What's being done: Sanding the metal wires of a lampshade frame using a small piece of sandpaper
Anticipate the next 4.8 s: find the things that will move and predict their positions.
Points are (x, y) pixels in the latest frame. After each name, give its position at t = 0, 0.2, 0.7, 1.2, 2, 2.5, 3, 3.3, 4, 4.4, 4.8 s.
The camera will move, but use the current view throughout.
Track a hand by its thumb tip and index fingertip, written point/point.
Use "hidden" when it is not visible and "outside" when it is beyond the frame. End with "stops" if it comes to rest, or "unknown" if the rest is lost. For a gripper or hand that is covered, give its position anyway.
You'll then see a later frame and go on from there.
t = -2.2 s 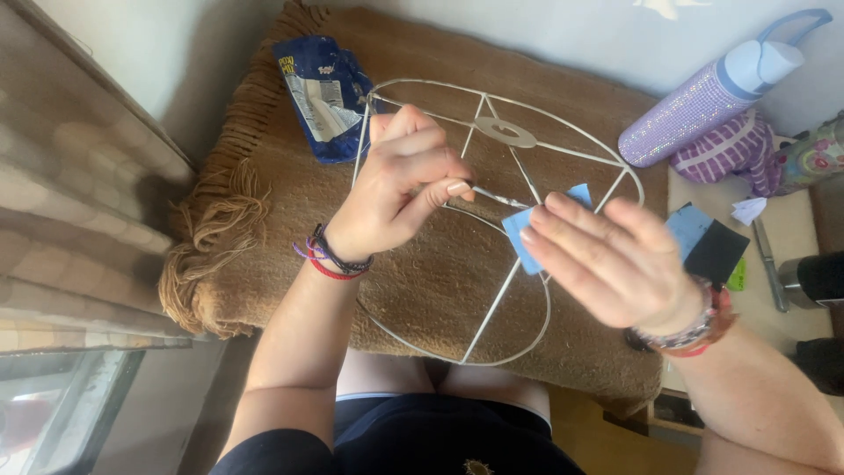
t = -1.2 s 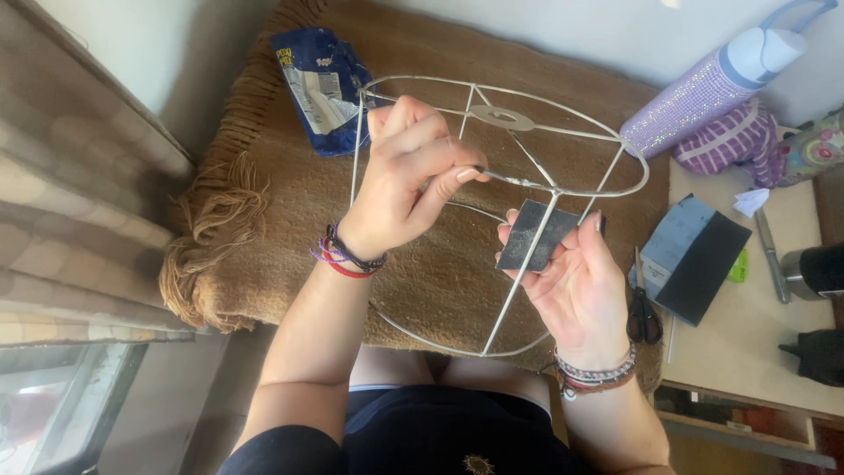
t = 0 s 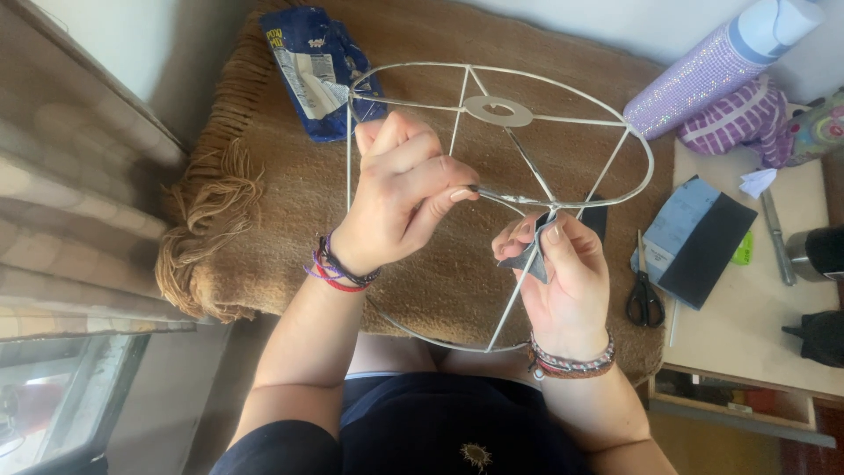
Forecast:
white wire lampshade frame: (485, 201) (489, 198) (492, 193) (468, 156) (466, 160) (468, 155) (486, 163) (492, 157) (479, 154) (478, 159) (483, 164)
small blue-backed sandpaper piece: (533, 251) (530, 261) (516, 284) (537, 245) (531, 249) (530, 253) (532, 264) (531, 236) (516, 248) (509, 282) (509, 279)
left hand: (466, 191)/(473, 187) (464, 196)/(473, 191) (466, 177)/(473, 178) (507, 189)/(506, 186) (505, 253)/(503, 265) (517, 264)/(507, 275) (534, 237)/(518, 243) (530, 211)/(511, 214) (497, 203)/(485, 210) (492, 205)/(479, 209) (502, 219)/(493, 225)
right hand: (549, 228)/(523, 235) (529, 252)/(510, 256) (519, 269)/(499, 273) (544, 231)/(538, 229) (534, 244)/(528, 244) (533, 247)/(526, 247) (538, 248)/(529, 254) (526, 222)/(515, 230) (516, 236)/(499, 242) (511, 265)/(504, 270) (511, 268)/(511, 276)

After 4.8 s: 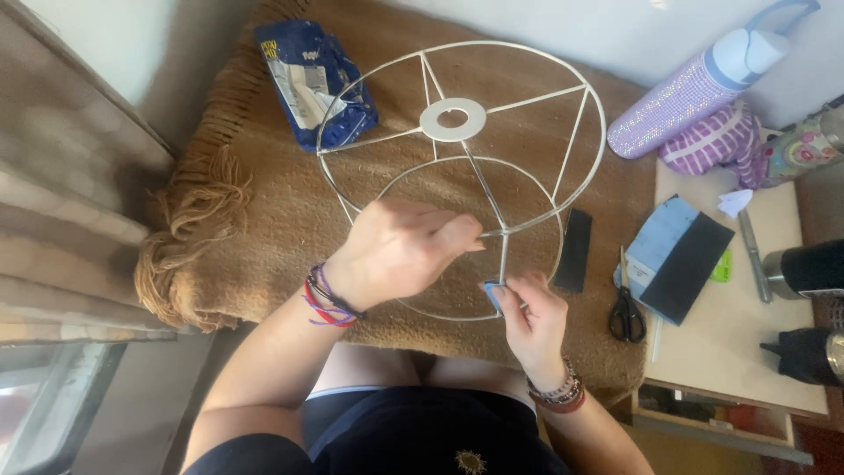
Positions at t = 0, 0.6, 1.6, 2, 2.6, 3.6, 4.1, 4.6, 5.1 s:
white wire lampshade frame: (464, 179) (470, 174) (479, 186) (483, 182) (490, 191) (473, 181) (460, 195) (456, 201) (453, 203)
small blue-backed sandpaper piece: (492, 294) (507, 265) (503, 296) (494, 299) (493, 303) (486, 283) (490, 277) (550, 308) (520, 306)
left hand: (482, 234)/(474, 240) (491, 246)/(484, 254) (513, 268)/(496, 272) (510, 255)/(500, 259) (504, 276)/(488, 281) (468, 263)/(442, 262) (411, 335)/(384, 298) (436, 322)/(437, 328) (475, 344)/(463, 301)
right hand: (493, 283)/(493, 292) (513, 256)/(507, 257) (512, 285)/(504, 288) (503, 291)/(492, 292) (487, 287)/(482, 296) (494, 273)/(476, 279) (507, 262)/(483, 257) (553, 302)/(545, 285) (528, 301)/(520, 279)

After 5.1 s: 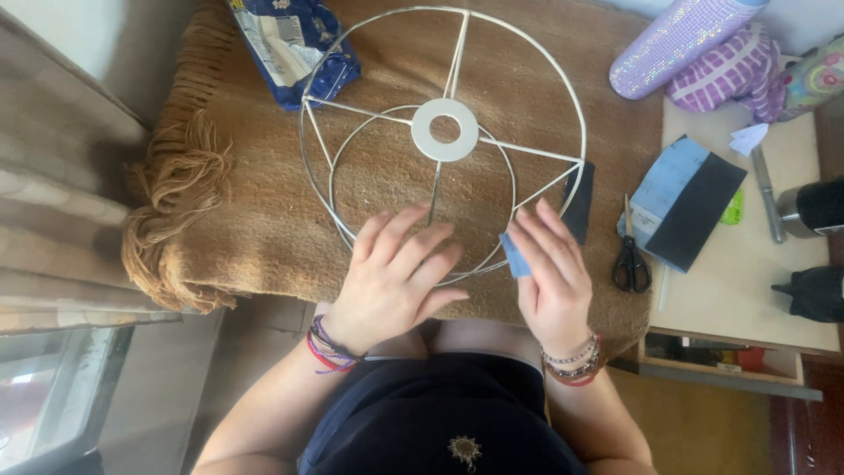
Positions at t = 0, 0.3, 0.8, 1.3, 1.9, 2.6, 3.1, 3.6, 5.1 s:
white wire lampshade frame: (438, 148) (442, 148) (443, 145) (441, 140) (442, 142) (441, 144) (440, 148) (437, 136) (427, 106)
small blue-backed sandpaper piece: (516, 255) (471, 286) (549, 231) (504, 265) (493, 281) (532, 246) (476, 291) hidden hidden
left hand: (468, 295)/(454, 253) (468, 282)/(443, 265) (465, 281)/(439, 269) (464, 282)/(435, 272) (464, 281)/(437, 271) (464, 282)/(437, 268) (466, 283)/(438, 268) (462, 254)/(431, 246) (436, 183)/(411, 187)
right hand: (524, 249)/(514, 226) (489, 278)/(472, 253) (549, 242)/(527, 219) (503, 291)/(492, 244) (488, 303)/(483, 254) (535, 255)/(522, 229) (486, 290)/(470, 258) (525, 226)/(514, 200) (499, 180)/(479, 131)

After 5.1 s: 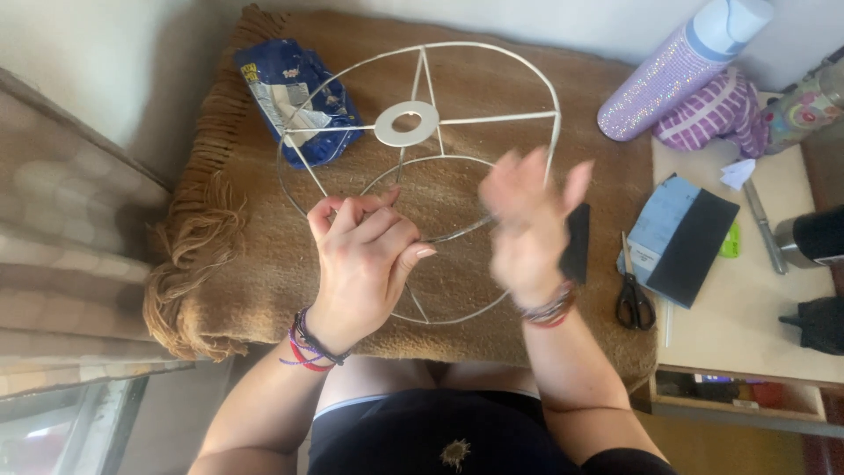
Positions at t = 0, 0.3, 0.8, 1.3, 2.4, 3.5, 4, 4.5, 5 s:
white wire lampshade frame: (422, 177) (426, 183) (434, 187) (444, 185) (427, 182) (427, 180) (425, 180) (446, 212) (463, 200)
small blue-backed sandpaper piece: hidden (529, 212) (560, 228) (587, 243) (519, 254) (508, 264) (545, 238) (484, 251) (638, 202)
left hand: (433, 246)/(411, 247) (440, 256)/(419, 252) (456, 271)/(432, 264) (441, 295)/(413, 285) (451, 290)/(443, 296) (454, 288)/(445, 294) (452, 280)/(444, 286) (446, 274)/(446, 267) (437, 270)/(435, 269)
right hand: (492, 237)/(472, 192) (512, 242)/(484, 191) (507, 262)/(475, 222) (599, 252)/(566, 216) (516, 274)/(498, 267) (508, 269)/(494, 261) (556, 256)/(542, 241) (490, 253)/(472, 250) (616, 231)/(606, 206)

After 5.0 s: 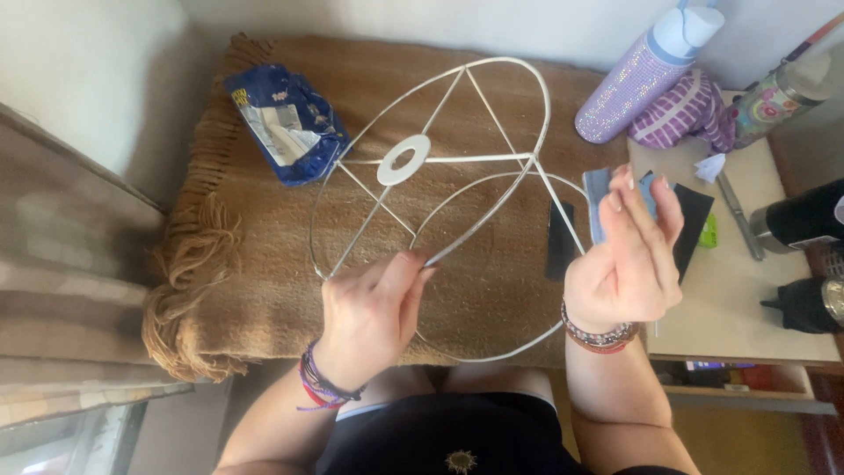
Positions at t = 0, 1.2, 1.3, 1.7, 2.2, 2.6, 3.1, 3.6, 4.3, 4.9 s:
white wire lampshade frame: (448, 208) (435, 216) (442, 218) (447, 224) (453, 223) (457, 228) (466, 235) (482, 235) (443, 211) (442, 215)
small blue-backed sandpaper piece: (607, 202) (504, 190) (475, 219) (510, 210) (493, 245) (537, 216) (567, 202) (609, 197) (497, 316) (401, 298)
left hand: (429, 275)/(427, 275) (423, 285)/(427, 285) (425, 287)/(429, 287) (440, 289)/(438, 292) (441, 297)/(442, 299) (446, 304)/(449, 304) (454, 312)/(457, 307) (470, 309)/(468, 308) (344, 229)/(346, 235) (417, 333)/(429, 340)
right hand: (589, 229)/(579, 207) (496, 226)/(482, 222) (489, 246)/(472, 238) (502, 250)/(481, 245) (502, 277)/(479, 269) (549, 253)/(530, 233) (562, 239)/(549, 230) (623, 214)/(612, 202) (517, 317)/(493, 317) (431, 307)/(395, 302)

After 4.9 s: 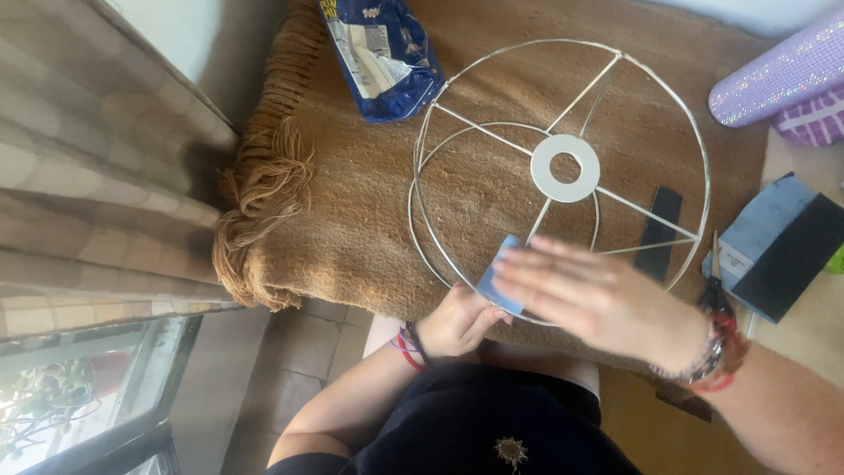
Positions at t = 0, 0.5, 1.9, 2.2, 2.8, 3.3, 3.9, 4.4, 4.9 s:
small blue-backed sandpaper piece: (502, 274) (512, 259) (514, 256) (526, 239) (524, 232) (534, 220) (507, 253) (519, 237) (563, 241)
right hand: (534, 290)/(497, 279) (547, 285)/(512, 263) (537, 283)/(508, 264) (544, 282)/(514, 265) (550, 265)/(519, 247) (546, 259)/(515, 243) (534, 272)/(506, 256) (536, 272)/(508, 262) (590, 262)/(563, 252)

